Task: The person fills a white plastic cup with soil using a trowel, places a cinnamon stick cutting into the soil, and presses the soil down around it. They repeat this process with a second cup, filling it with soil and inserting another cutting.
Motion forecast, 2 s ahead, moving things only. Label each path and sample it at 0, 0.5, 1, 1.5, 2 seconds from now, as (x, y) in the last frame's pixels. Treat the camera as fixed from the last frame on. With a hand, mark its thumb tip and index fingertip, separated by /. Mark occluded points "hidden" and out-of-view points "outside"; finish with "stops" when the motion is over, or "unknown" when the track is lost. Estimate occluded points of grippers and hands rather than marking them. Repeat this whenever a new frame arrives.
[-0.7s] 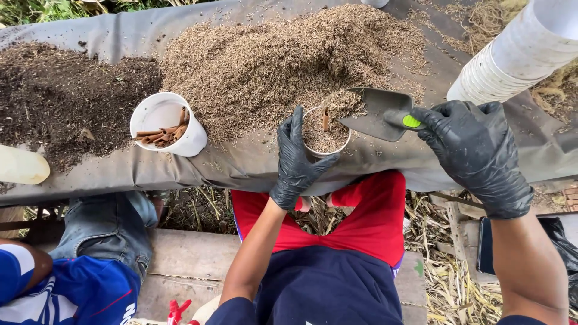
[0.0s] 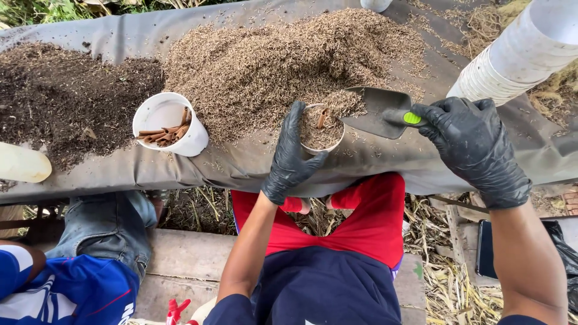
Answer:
trowel with green handle: (390, 114) (381, 101) (375, 94) (378, 107) (376, 105)
right hand: (425, 120)/(416, 106) (420, 97)/(397, 87) (421, 91)/(393, 82) (411, 114)/(405, 98) (409, 113)/(400, 95)

